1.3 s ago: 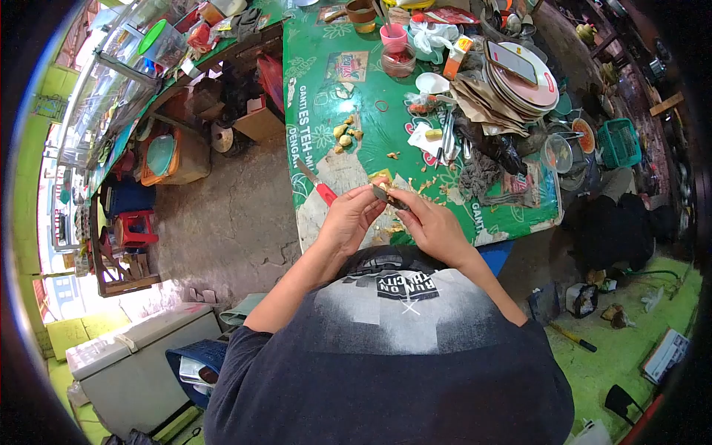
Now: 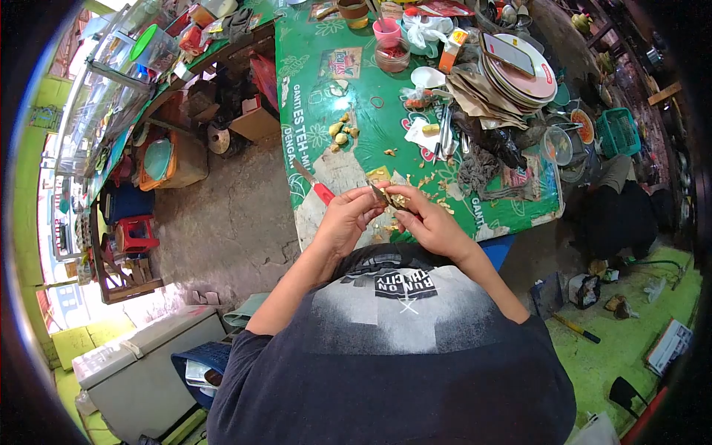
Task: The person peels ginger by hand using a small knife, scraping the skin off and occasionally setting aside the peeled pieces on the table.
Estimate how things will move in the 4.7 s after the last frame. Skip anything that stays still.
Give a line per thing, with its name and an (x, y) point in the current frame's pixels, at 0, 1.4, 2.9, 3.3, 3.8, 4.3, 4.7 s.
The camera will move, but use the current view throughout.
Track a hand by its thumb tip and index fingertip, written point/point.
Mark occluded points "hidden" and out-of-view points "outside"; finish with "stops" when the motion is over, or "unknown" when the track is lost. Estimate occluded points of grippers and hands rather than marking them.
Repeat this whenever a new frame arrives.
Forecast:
small dark paring knife: (386, 198) (389, 198) (405, 200) (388, 198) stops
left hand: (375, 195)/(381, 196) (371, 188)/(381, 176) (367, 189)/(374, 181) (365, 188)/(374, 184) (370, 191)/(375, 191) (371, 191)/(377, 184) (372, 191)/(376, 184)
right hand: (398, 218)/(392, 194) (402, 214)/(393, 185) (412, 195)/(400, 176) (398, 213)/(390, 184) stops

